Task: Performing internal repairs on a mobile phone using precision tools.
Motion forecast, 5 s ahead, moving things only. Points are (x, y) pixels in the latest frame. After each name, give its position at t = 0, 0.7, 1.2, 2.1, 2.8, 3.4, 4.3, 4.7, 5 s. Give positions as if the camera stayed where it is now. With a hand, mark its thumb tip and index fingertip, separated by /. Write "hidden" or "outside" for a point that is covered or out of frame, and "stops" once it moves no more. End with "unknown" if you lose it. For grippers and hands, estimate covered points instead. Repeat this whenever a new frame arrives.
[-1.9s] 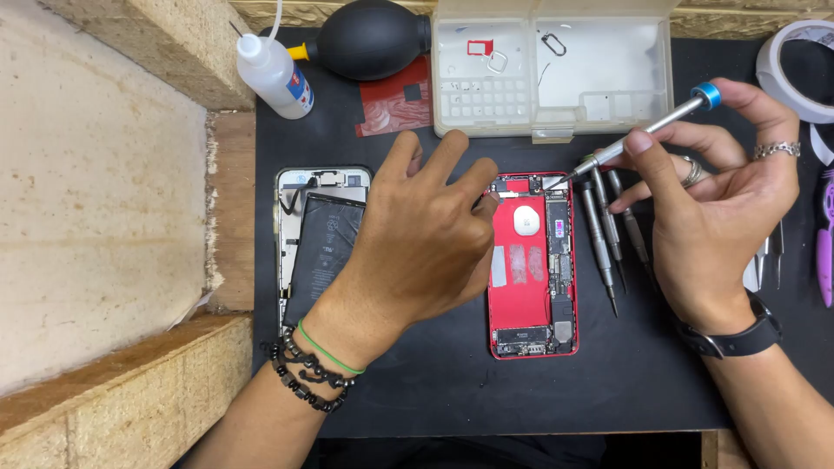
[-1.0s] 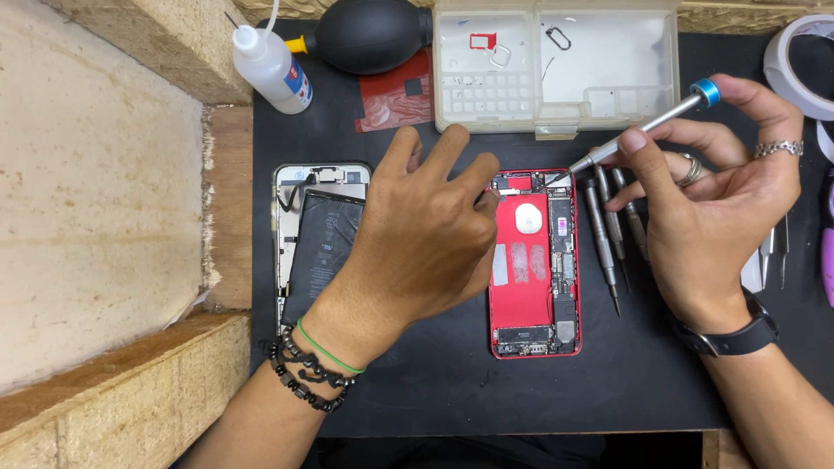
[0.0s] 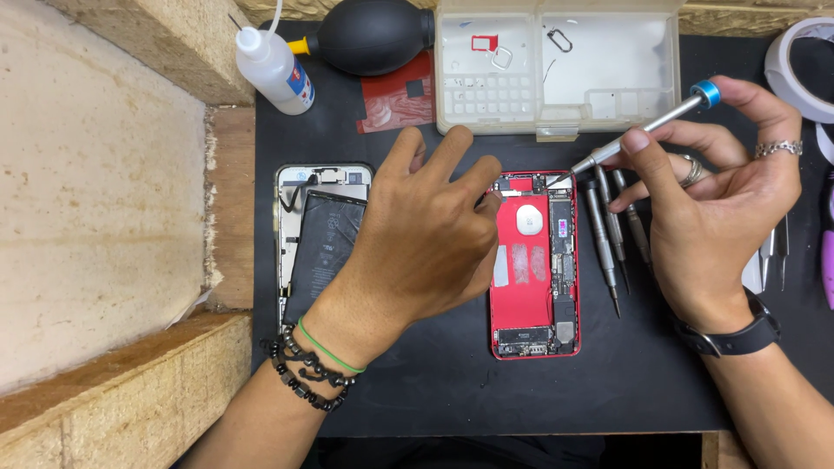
silver precision screwdriver with blue cap: (633, 137) (632, 139) (656, 143) (670, 155) (723, 173) (731, 188) (734, 196) (720, 173) (719, 175)
left hand: (473, 215)/(455, 239) (475, 215)/(452, 244) (532, 209)/(535, 195) (577, 227)/(572, 216) (569, 219)/(559, 223) (566, 223)/(554, 223) (564, 219)/(558, 216) stops
right hand: (637, 133)/(723, 93) (634, 134)/(719, 95) (665, 134)/(750, 93) (686, 150)/(768, 96) (744, 169)/(749, 175) (732, 183)/(763, 189) (735, 185)/(770, 189) (736, 170)/(751, 182) (729, 166)/(738, 188)

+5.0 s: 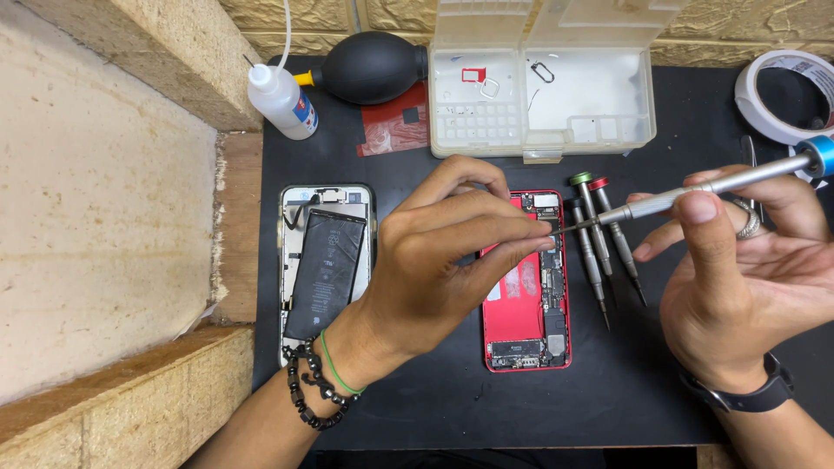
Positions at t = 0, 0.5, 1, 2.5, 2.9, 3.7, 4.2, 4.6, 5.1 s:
silver precision screwdriver with blue cap: (691, 195) (691, 196) (692, 197) (694, 200) (693, 197) (654, 161) (651, 164) stops
left hand: (547, 236)/(545, 233) (545, 234)/(545, 231) (547, 234)/(544, 231) (548, 235)/(542, 232) (548, 232)/(536, 228) (465, 237)/(465, 231) (463, 241)/(457, 245) (472, 225)/(454, 256) (455, 239)/(455, 267)
right hand: (699, 187)/(709, 207) (703, 189)/(719, 205) (698, 191)/(721, 203) (690, 189)/(711, 206) (693, 185)/(709, 206) (665, 149)/(772, 124) (658, 152)/(765, 126) (655, 154)/(757, 128) (648, 155)/(750, 130)

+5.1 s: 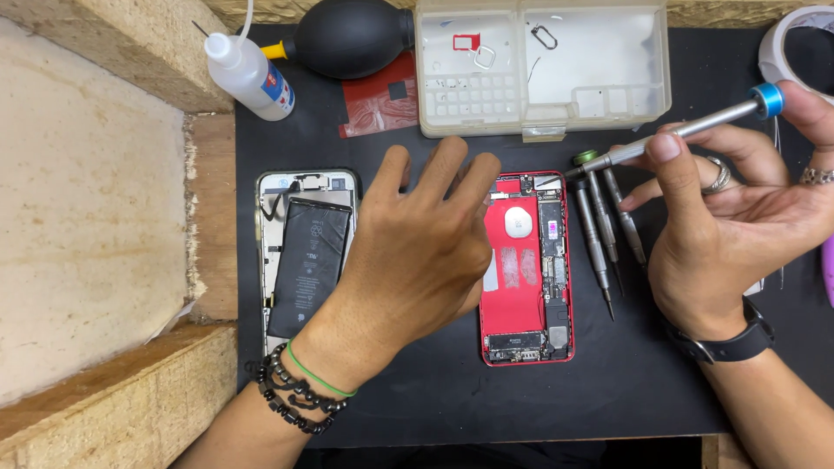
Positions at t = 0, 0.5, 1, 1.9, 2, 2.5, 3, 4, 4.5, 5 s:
silver precision screwdriver with blue cap: (661, 141) (647, 145) (634, 145) (619, 151) (618, 151) (614, 154) (613, 154) (617, 153) (617, 145) (610, 147)
right hand: (662, 128)/(781, 96) (643, 137)/(761, 108) (625, 141)/(746, 105) (602, 147)/(719, 114) (601, 148)/(717, 115) (598, 153)/(711, 120) (597, 155)/(710, 123) (601, 156)/(713, 125) (613, 147)/(707, 113) (605, 149)/(696, 118)

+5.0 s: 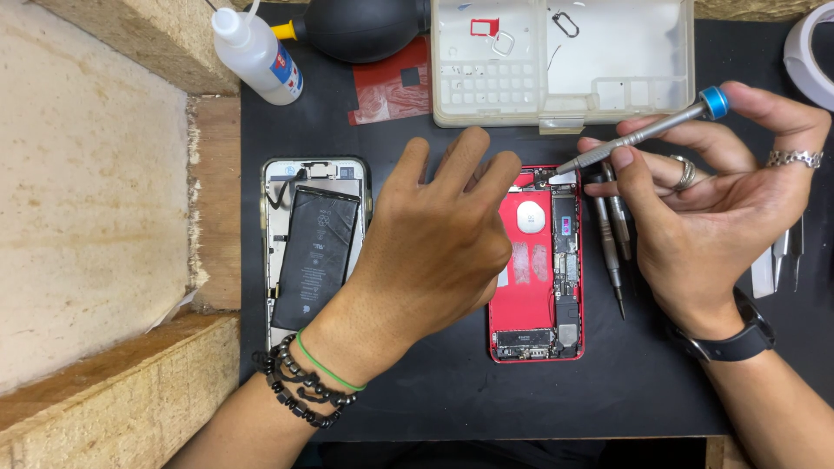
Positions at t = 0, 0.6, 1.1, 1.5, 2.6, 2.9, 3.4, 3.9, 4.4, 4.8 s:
silver precision screwdriver with blue cap: (633, 139) (635, 139) (637, 140) (636, 143) (636, 151) (640, 151) (645, 145) (646, 144) (651, 141) (673, 143)
left hand: (462, 218)/(464, 254) (459, 219)/(462, 258) (460, 220)/(463, 257) (459, 219)/(462, 259) (461, 221)/(459, 260) (459, 228)/(459, 262) (464, 205)/(459, 243) (461, 181)/(464, 232) (465, 179)/(479, 213) (531, 188)/(512, 191)
right hand: (627, 141)/(729, 111) (627, 141)/(733, 109) (628, 142)/(735, 112) (625, 144)/(733, 119) (623, 154)/(736, 126) (628, 153)/(742, 128) (638, 145)/(750, 123) (639, 143)/(752, 125) (644, 140)/(757, 115) (666, 143)/(794, 105)

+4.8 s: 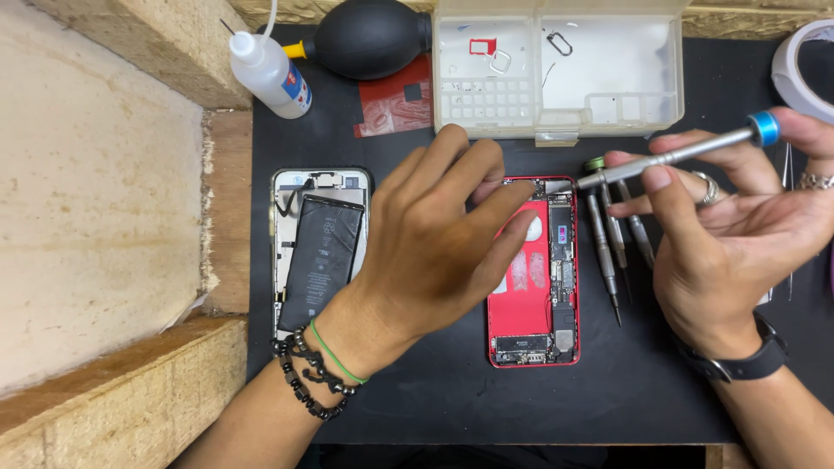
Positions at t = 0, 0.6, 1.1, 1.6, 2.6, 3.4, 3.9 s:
silver precision screwdriver with blue cap: (662, 160) (696, 186) (703, 187) (702, 194) (704, 195) (706, 196) (709, 186)
left hand: (525, 203)/(508, 206) (564, 231)/(556, 216) (553, 225)/(557, 221) (543, 223)/(556, 223) (543, 225)/(553, 229) (548, 228)/(552, 220) (536, 213)/(552, 197)
right hand: (655, 160)/(772, 125) (704, 192)/(725, 192) (702, 193)/(719, 197) (706, 201)/(729, 193) (690, 196)/(716, 196) (694, 195)/(721, 194) (715, 190)/(732, 190)

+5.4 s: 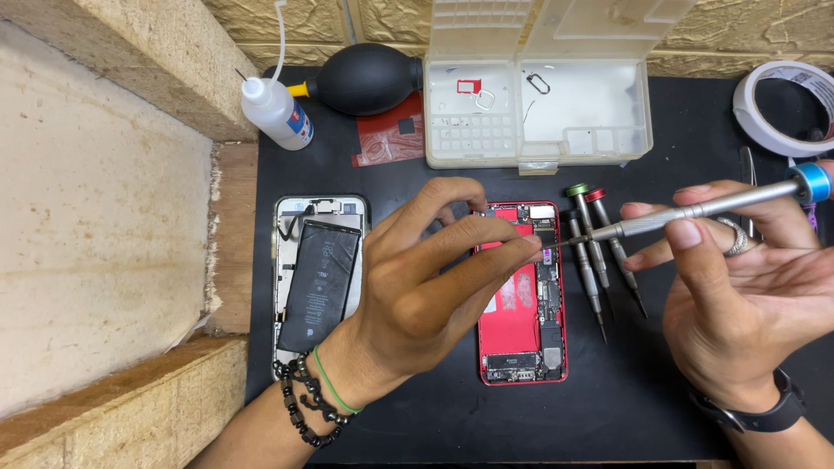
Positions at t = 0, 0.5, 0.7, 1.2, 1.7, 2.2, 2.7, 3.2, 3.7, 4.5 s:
silver precision screwdriver with blue cap: (684, 215) (676, 196) (660, 187) (649, 188) (648, 189) (647, 189) (647, 190) (643, 193) stops
left hand: (522, 237)/(526, 240) (463, 225)/(475, 232) (491, 235)/(469, 248) (462, 210)/(467, 257) (460, 235)/(464, 265) (460, 223)/(462, 263) (467, 212)/(467, 265) (464, 226)/(463, 267) (454, 232)/(457, 277) (456, 235)/(462, 277)
right hand: (682, 216)/(694, 229) (685, 192)/(783, 157) (667, 182)/(778, 158) (655, 183)/(758, 159) (654, 181)/(753, 158) (652, 184)/(753, 159) (650, 185)/(752, 160) (649, 186)/(745, 162) stops

